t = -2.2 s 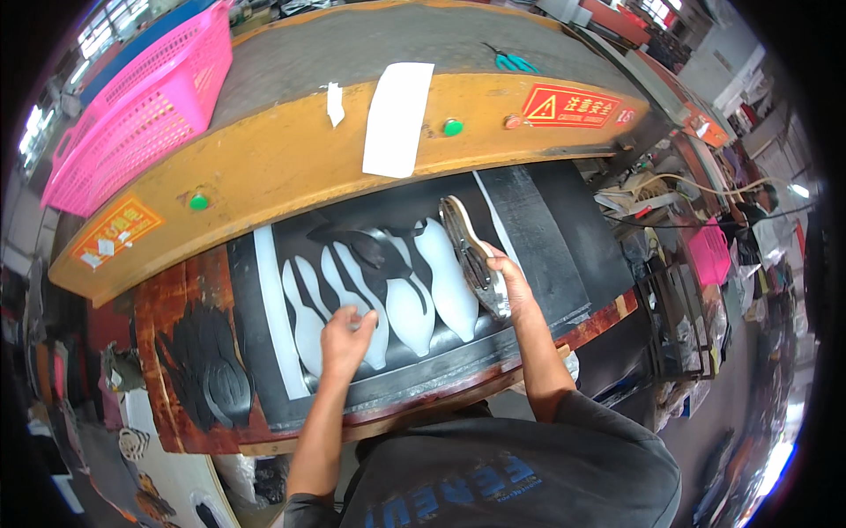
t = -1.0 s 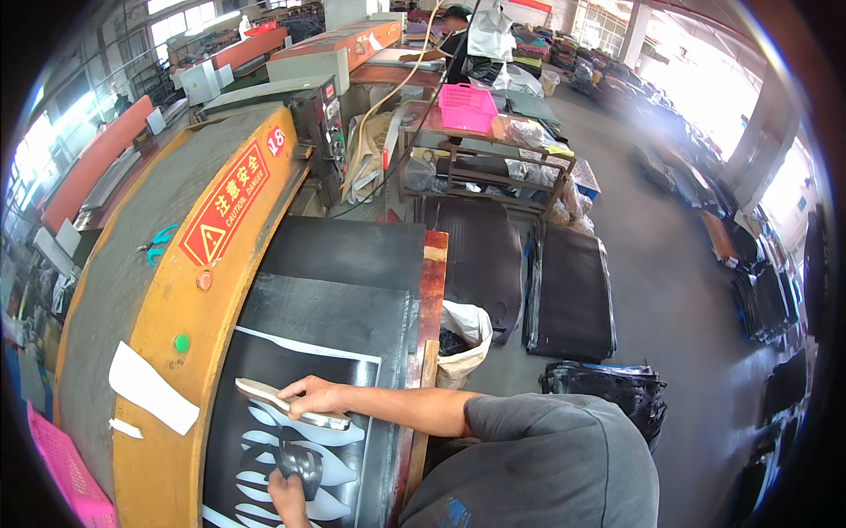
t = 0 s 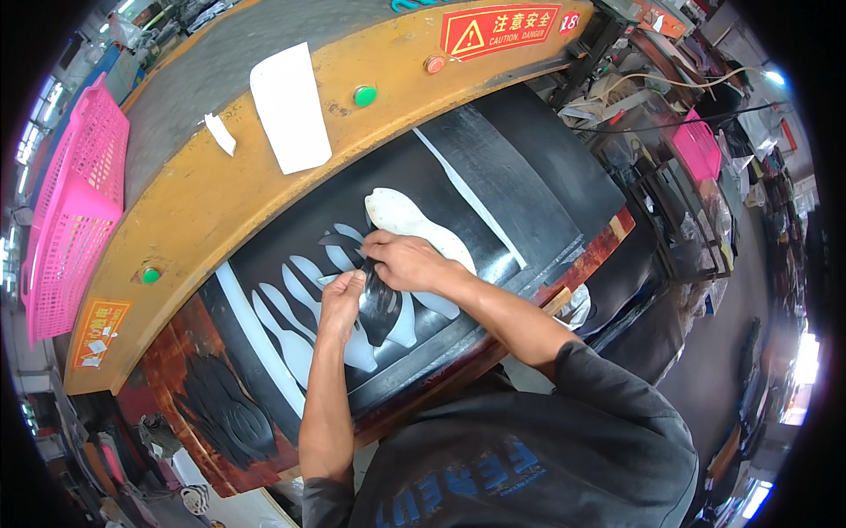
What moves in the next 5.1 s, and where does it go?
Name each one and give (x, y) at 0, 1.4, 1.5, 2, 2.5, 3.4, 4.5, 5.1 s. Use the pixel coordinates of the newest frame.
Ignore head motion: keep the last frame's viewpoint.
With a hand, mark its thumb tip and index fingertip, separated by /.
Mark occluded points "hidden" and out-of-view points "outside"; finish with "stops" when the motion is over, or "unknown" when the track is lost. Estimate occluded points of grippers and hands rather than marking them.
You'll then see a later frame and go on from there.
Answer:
white sole-shaped cutting die: (420, 232) (420, 232) (420, 232) (420, 232) (420, 232) (420, 232) (392, 214) (426, 192)
black slotted cut-out piece: (375, 296) (353, 263) (353, 266) (379, 279) (363, 284) (224, 400) stops
left hand: (360, 271)/(372, 277) (344, 274)/(340, 275) (343, 279)/(343, 280) (362, 301)/(369, 300) (346, 319)/(357, 311) (213, 435)/(203, 421) (416, 310)/(412, 296) (410, 293)/(405, 278)
right hand: (379, 270)/(369, 254) (362, 259)/(360, 258) (365, 269)/(364, 267) (381, 215)/(383, 208) (375, 327)/(376, 302) (567, 247)/(560, 244) (415, 256)/(408, 221) (454, 243)/(451, 212)

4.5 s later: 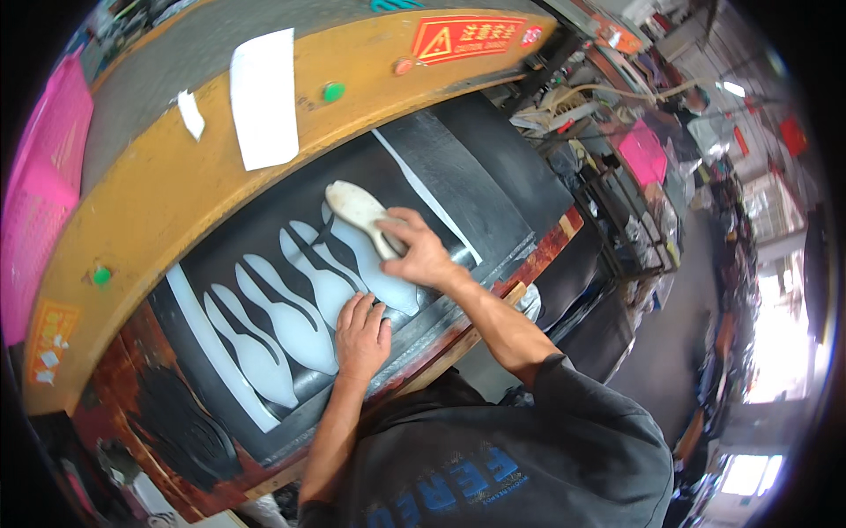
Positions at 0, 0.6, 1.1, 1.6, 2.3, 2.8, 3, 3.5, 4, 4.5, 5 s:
white sole-shaped cutting die: (374, 222) (411, 198) (440, 211) (493, 215) (501, 184) (497, 173) (492, 159) (502, 155) (502, 155) hidden hidden
reddish sliding press table with cutting mat: (330, 290) (330, 290) (330, 290) (330, 290) (330, 290) (330, 290) (330, 290) (329, 277) (316, 225) (372, 175) (350, 180)
left hand: (387, 322)/(382, 307) (381, 305)/(375, 288) (370, 305)/(369, 293) (361, 303)/(360, 292) (395, 289)/(392, 267) (396, 289)/(396, 270) (396, 287)/(396, 272) (390, 287)/(394, 275) (359, 282)/(359, 277) (324, 228)/(318, 225) (320, 230)/(308, 233)
right hand: (385, 266)/(377, 229) (424, 251)/(420, 220) (449, 244)/(452, 220) (448, 268)/(458, 238) (421, 278)/(446, 234) (423, 280)/(444, 238) (422, 280)/(445, 237) (455, 250)/(464, 217) (412, 193)/(415, 171) (334, 161)/(354, 107) (341, 222)/(347, 209)

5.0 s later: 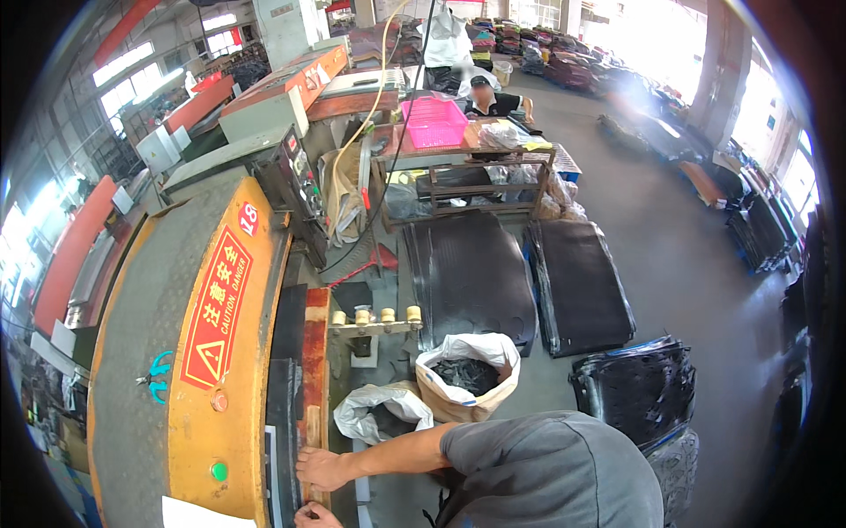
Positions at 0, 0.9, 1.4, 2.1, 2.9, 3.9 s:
white sole-shaped cutting die: hidden (350, 469) (377, 454) (358, 434) (486, 329) (405, 357)
black slotted cut-out piece: hidden hidden (379, 463) (370, 459) (356, 459) (361, 458)
reddish sliding press table with cutting mat: (293, 442) (375, 477) (376, 505) stops
left hand: (313, 502)/(310, 508) (408, 474)/(401, 475) (428, 473)/(421, 473) (393, 473)/(391, 479) (379, 482)/(374, 485) (382, 476)/(387, 487)
right hand: (315, 489)/(309, 477) (377, 478)/(346, 465) (343, 444)/(343, 439) (351, 435)/(340, 427) (497, 309)/(469, 324) (428, 385)/(401, 358)

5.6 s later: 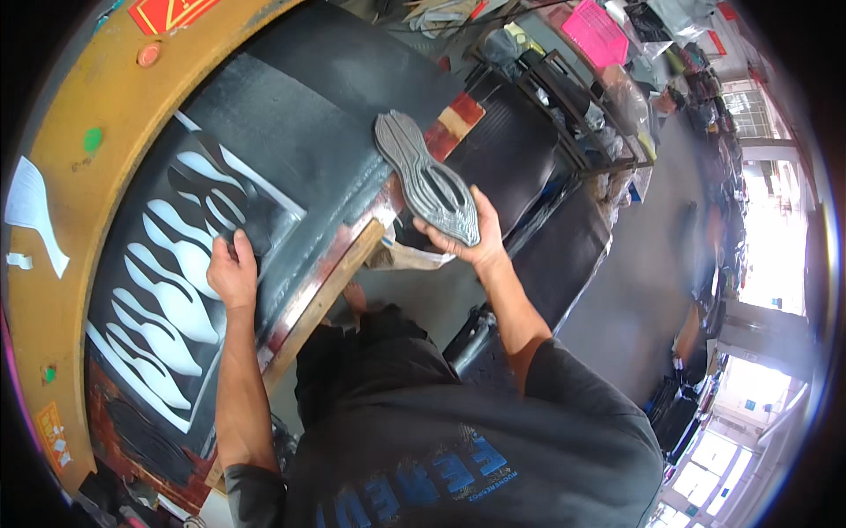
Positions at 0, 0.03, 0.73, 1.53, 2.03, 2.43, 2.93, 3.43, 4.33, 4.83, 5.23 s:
white sole-shaped cutting die: (424, 180) (426, 179) (427, 174) (285, 117) (292, 123) stops
black slotted cut-out piece: (222, 201) (222, 201) (223, 201) (224, 200) (224, 201) (225, 195) (167, 182) (197, 223) (189, 205) (185, 195) (203, 284)
left hand: (240, 231)/(233, 250) (239, 231)/(233, 250) (240, 230)/(234, 248) (250, 233)/(243, 252) (229, 228)/(239, 243) (220, 231)/(235, 236) (144, 220)/(151, 230) (200, 258)/(201, 238) (196, 215)/(196, 209) (199, 217)/(201, 213) (204, 303)/(208, 304)
right hand: (473, 191)/(432, 190) (475, 189)/(433, 189) (486, 175)/(433, 178) (312, 166)/(301, 132) (273, 196)/(263, 184) (251, 211)/(268, 202) (265, 224)/(270, 211) (230, 260)/(225, 228) (204, 200)/(213, 205) (204, 187)/(214, 190) (222, 185)/(241, 177)

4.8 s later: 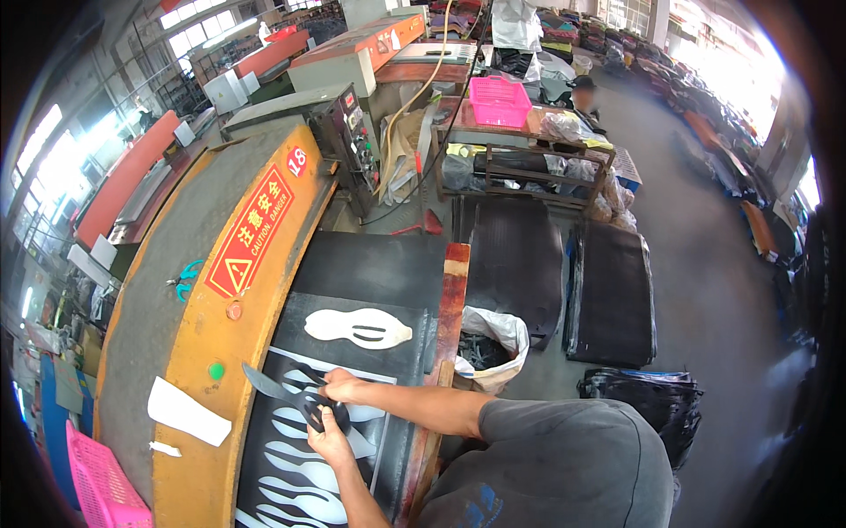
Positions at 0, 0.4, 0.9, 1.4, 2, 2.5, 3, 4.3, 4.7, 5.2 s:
black slotted cut-out piece: (305, 400) (346, 451) outside hidden hidden hidden hidden hidden outside outside
large black material sheet: (304, 446) (304, 446) (305, 467) (307, 455) (312, 469) (309, 454) (316, 451) (334, 449) (325, 454) (321, 447)
left hand: (324, 410)/(324, 408) (351, 462)/(354, 464) outside unknown
right hand: (317, 391)/(325, 392) (331, 385)/(341, 377) (379, 425)/(374, 422) (375, 406)/(375, 401) (395, 434)/(387, 420) (377, 384)/(375, 367) (365, 402)/(368, 394) (397, 388)/(401, 381) (400, 381)/(401, 373) (386, 386)/(391, 382)

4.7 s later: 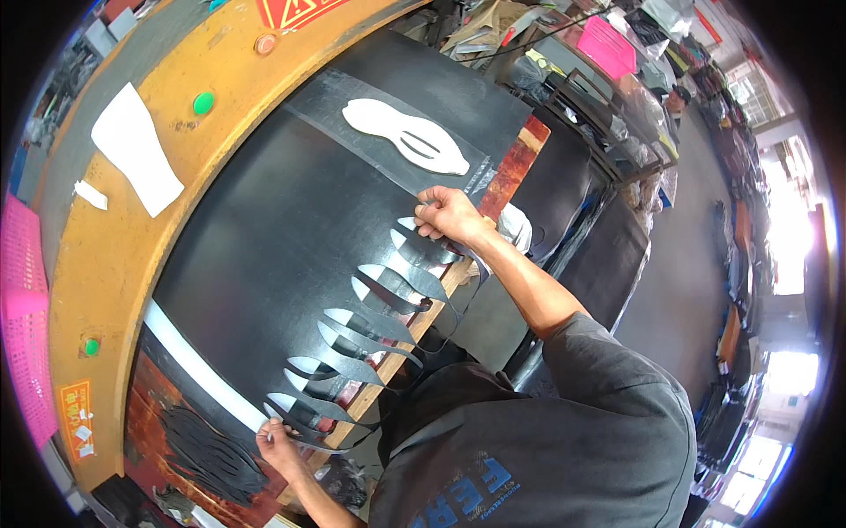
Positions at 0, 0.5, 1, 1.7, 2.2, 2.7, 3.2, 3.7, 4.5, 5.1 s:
white sole-shaped cutting die: (404, 135) (404, 135) (408, 133) (237, 318) (220, 335) (221, 338) (220, 337) (199, 334) hidden hidden
reddish sliding press table with cutting mat: (297, 271) (297, 271) (297, 271) (297, 271) (297, 271) (297, 271) (297, 271) (293, 285) (233, 278) (264, 266)
left hand: (267, 418)/(271, 420) (260, 417)/(266, 422) (268, 400)/(245, 398) (271, 393)/(246, 387) (274, 390)/(247, 385) (273, 391)/(245, 386) (272, 391)/(244, 386) (256, 390)/(231, 382) (190, 327)/(192, 334) (200, 347)/(204, 349)
right hand: (416, 208)/(416, 201) (398, 206)/(401, 206) (405, 141)/(403, 107) (223, 319)/(210, 260) (211, 340)/(189, 298) (214, 343)/(191, 302) (213, 344)/(190, 301) (199, 326)/(193, 286) (224, 162)/(229, 150) (253, 251)/(265, 245)

